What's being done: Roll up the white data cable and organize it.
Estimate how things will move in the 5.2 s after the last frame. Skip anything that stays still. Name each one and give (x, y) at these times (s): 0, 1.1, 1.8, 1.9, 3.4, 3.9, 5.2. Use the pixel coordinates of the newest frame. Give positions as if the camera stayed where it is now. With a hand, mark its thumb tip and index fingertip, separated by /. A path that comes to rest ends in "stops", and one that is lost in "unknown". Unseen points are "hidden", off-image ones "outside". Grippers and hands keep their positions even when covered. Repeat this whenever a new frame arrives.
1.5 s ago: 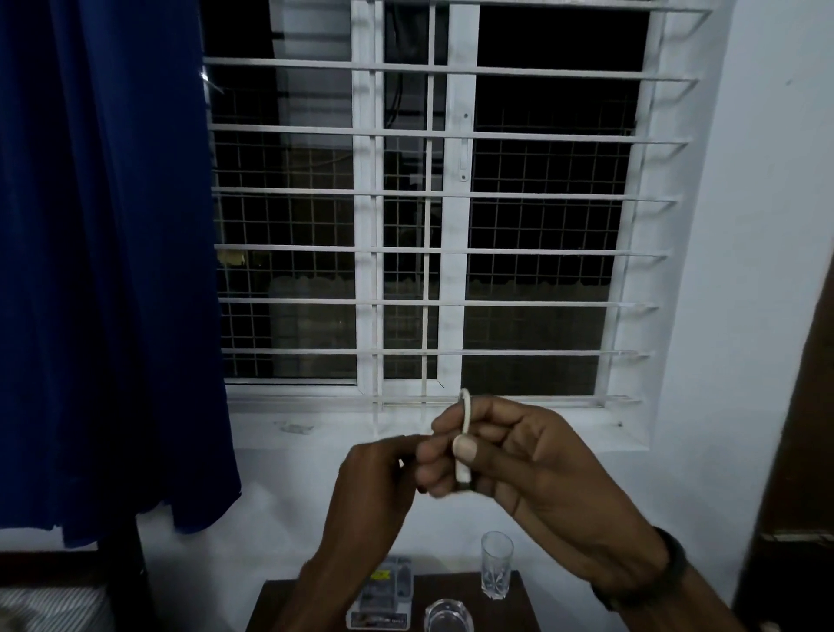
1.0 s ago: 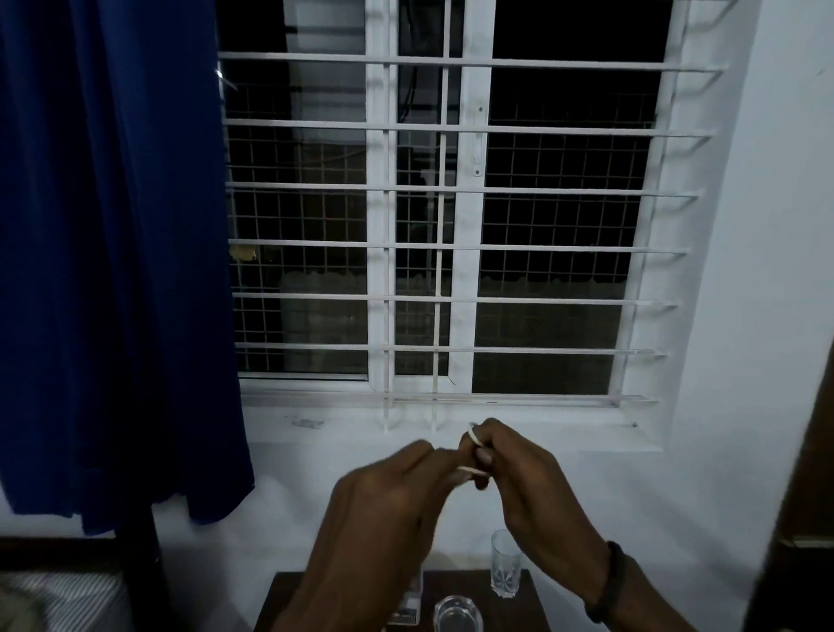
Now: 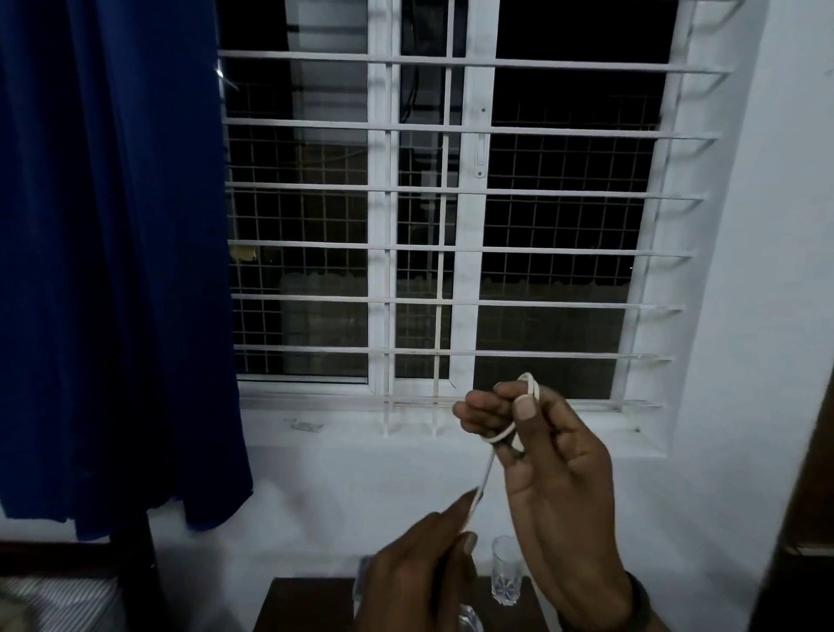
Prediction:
white data cable: (513, 424) (448, 422) (467, 406) (453, 399) (441, 413) (417, 414) (447, 418)
left hand: (477, 534)/(506, 499) (431, 421)/(453, 402) (456, 496)/(460, 467) (453, 476)/(467, 449) (415, 406)/(436, 389) (394, 389)/(409, 377) (434, 444)/(435, 433)
right hand: (519, 400)/(491, 395) (463, 403)/(430, 429) (472, 390)/(447, 393) (454, 404)/(433, 404) (448, 407)/(423, 420) (440, 393)/(401, 418) (458, 392)/(426, 417)

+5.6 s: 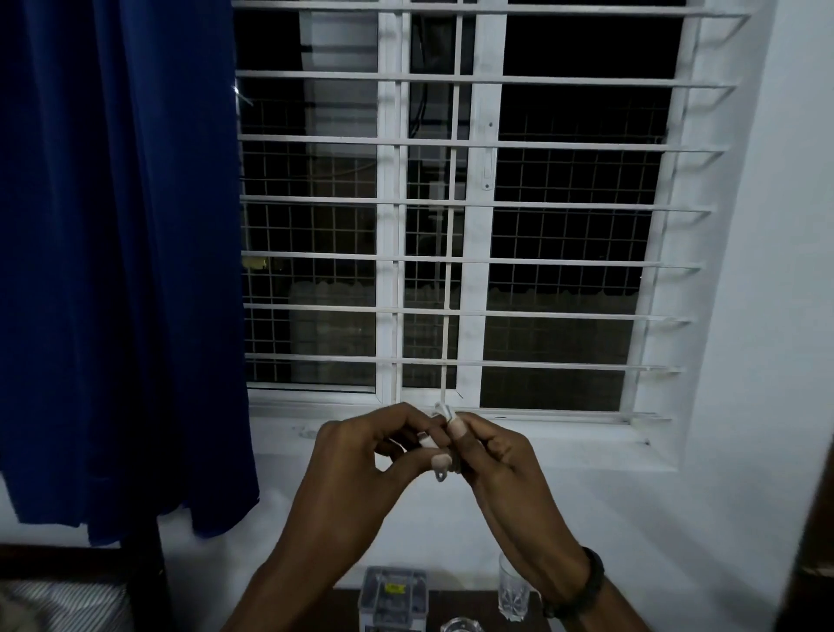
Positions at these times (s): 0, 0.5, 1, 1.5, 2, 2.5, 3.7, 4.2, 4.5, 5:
white data cable: (444, 437) (459, 440) (432, 477) (429, 486) (440, 474) (457, 492) (457, 470) (453, 470) (458, 463) (460, 516)
left hand: (447, 454)/(445, 445) (446, 449)/(444, 440) (437, 420)/(440, 414) (458, 415)/(443, 410) (445, 462)/(464, 407) (452, 463)/(474, 422) (440, 452)/(446, 434) (453, 478)/(449, 466) (453, 480)/(463, 467) (453, 472)/(454, 472)
right hand: (456, 417)/(424, 428) (482, 410)/(446, 418) (447, 434)/(414, 454) (436, 442)/(411, 454) (453, 433)/(440, 476) (452, 455)/(455, 485) (478, 461)/(456, 472) (452, 485)/(456, 460) (443, 457)/(422, 416) (460, 434)/(448, 496)

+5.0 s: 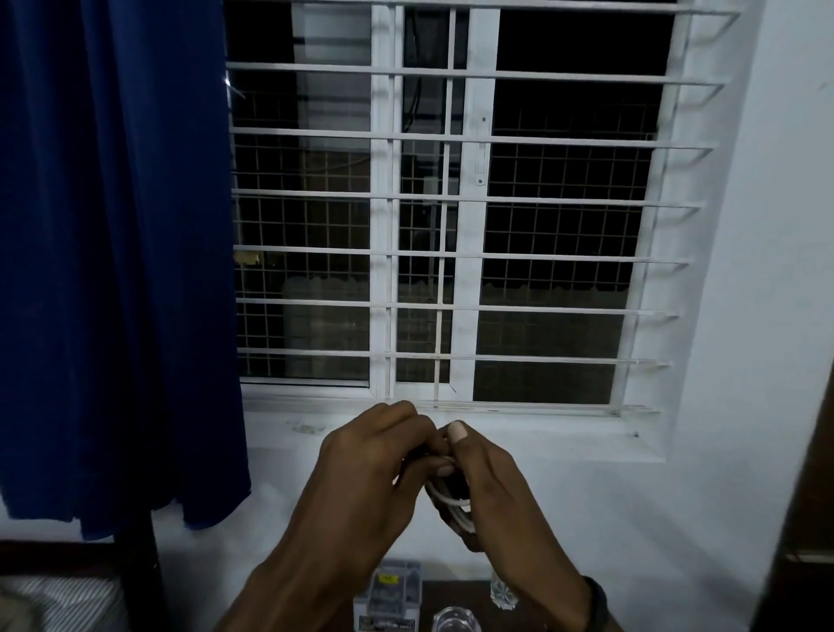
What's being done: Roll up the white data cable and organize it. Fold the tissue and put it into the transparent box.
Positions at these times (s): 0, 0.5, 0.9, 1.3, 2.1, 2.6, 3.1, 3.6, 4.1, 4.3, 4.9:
white data cable: (451, 503) (468, 524) (462, 538) (432, 533) outside outside (297, 628) (290, 622) outside stops
left hand: (444, 461)/(445, 460) (426, 464)/(427, 460) (423, 481)/(423, 471) (418, 506)/(434, 501) outside outside (288, 630)/(288, 624) (286, 618)/(280, 618) (285, 627)/(279, 625) outside outside
right hand: (452, 424)/(439, 484) (447, 456)/(446, 521) (451, 470)/(418, 520) (444, 479)/(405, 493) outside outside outside outside outside outside outside

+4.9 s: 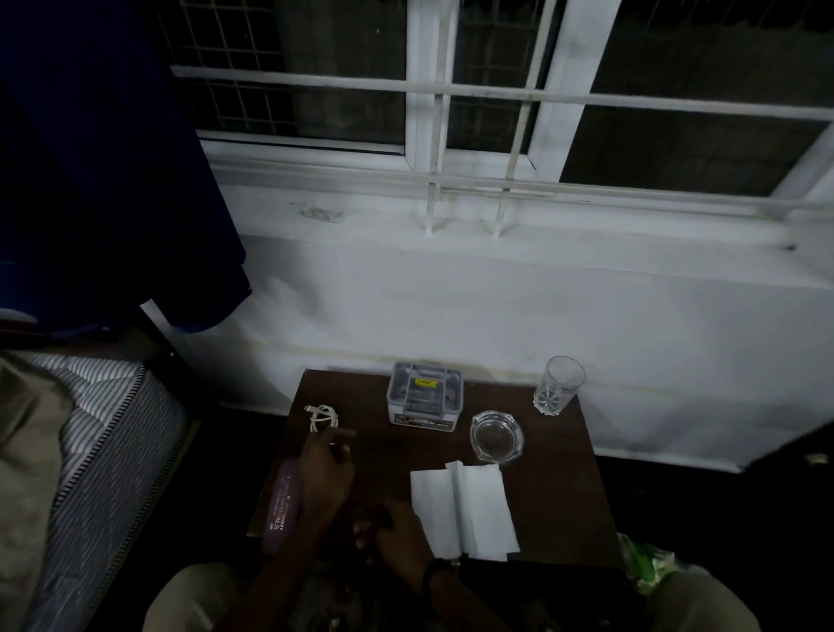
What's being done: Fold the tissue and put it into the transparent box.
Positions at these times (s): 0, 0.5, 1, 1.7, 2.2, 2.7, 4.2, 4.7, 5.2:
white paper tissue: (485, 511) (479, 503) (479, 496) (486, 509) (492, 486) (482, 483) (466, 492) (440, 506) (417, 489)
white paper tissue: (434, 508) (434, 514) (436, 499) (410, 506) (414, 499) (433, 499) hidden hidden hidden
left hand: (344, 453)/(352, 438) (420, 527)/(403, 515) (449, 516)/(399, 503) (426, 518)/(395, 505) (415, 509)/(404, 503) (431, 524)/(442, 505) (453, 484)/(456, 491) unknown
right hand: (365, 522)/(355, 518) (490, 517)/(482, 505) (474, 505)/(512, 508) (492, 520)/(512, 513) (485, 498)/(487, 491) (475, 499)/(471, 480) (468, 502)/(463, 493) (444, 510)/(438, 491) (438, 512)/(434, 466)

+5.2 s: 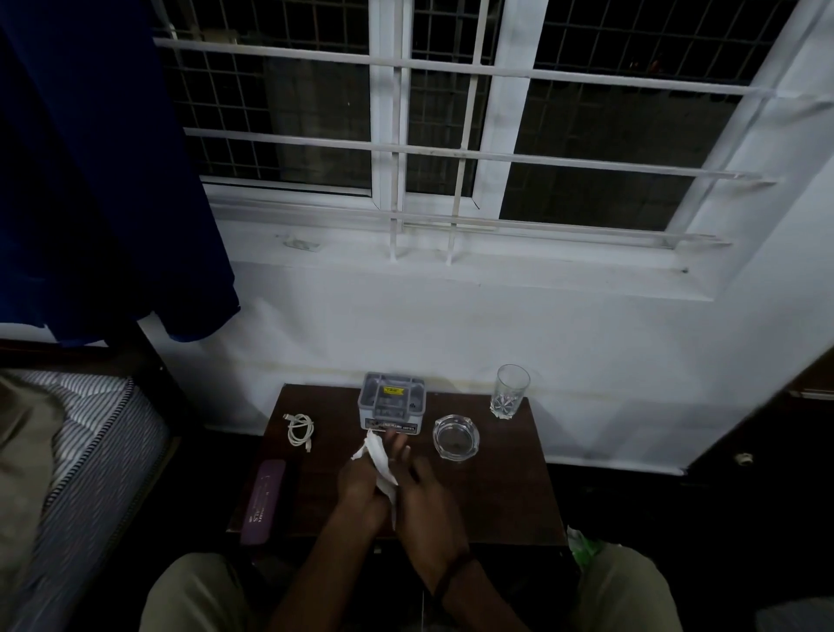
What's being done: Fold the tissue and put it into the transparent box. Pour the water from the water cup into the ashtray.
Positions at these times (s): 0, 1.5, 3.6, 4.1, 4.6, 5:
white paper tissue: (379, 465) (395, 466) (416, 383) stops
left hand: (371, 443)/(390, 436) (379, 434)/(387, 415) unknown
right hand: (396, 480)/(393, 443) (407, 475)/(401, 474) (415, 386)/(422, 386) (453, 347)/(473, 356) (491, 385)/(523, 369) (494, 390)/(519, 370)

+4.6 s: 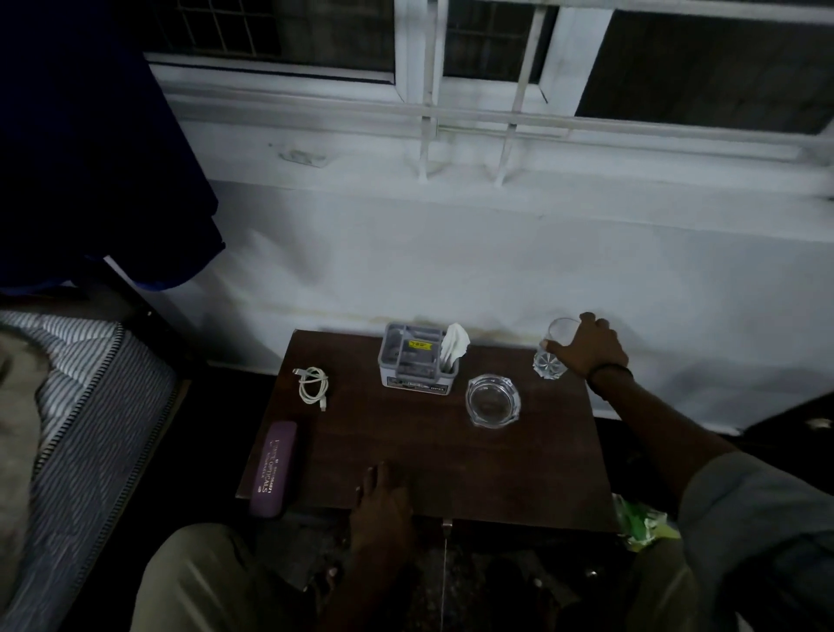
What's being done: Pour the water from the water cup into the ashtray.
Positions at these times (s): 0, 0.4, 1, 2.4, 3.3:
clear drinking glass: (556, 348) (555, 348) (548, 358) (499, 376) (498, 378)
left hand: (411, 515)/(403, 481) (458, 438)/(463, 427) (530, 345)/(530, 322) (483, 372)/(491, 359) (468, 388)/(474, 377)
right hand: (542, 345)/(583, 326) (544, 350)/(577, 327) (532, 362)/(559, 329) (480, 390)/(504, 360) (480, 404)/(506, 362)

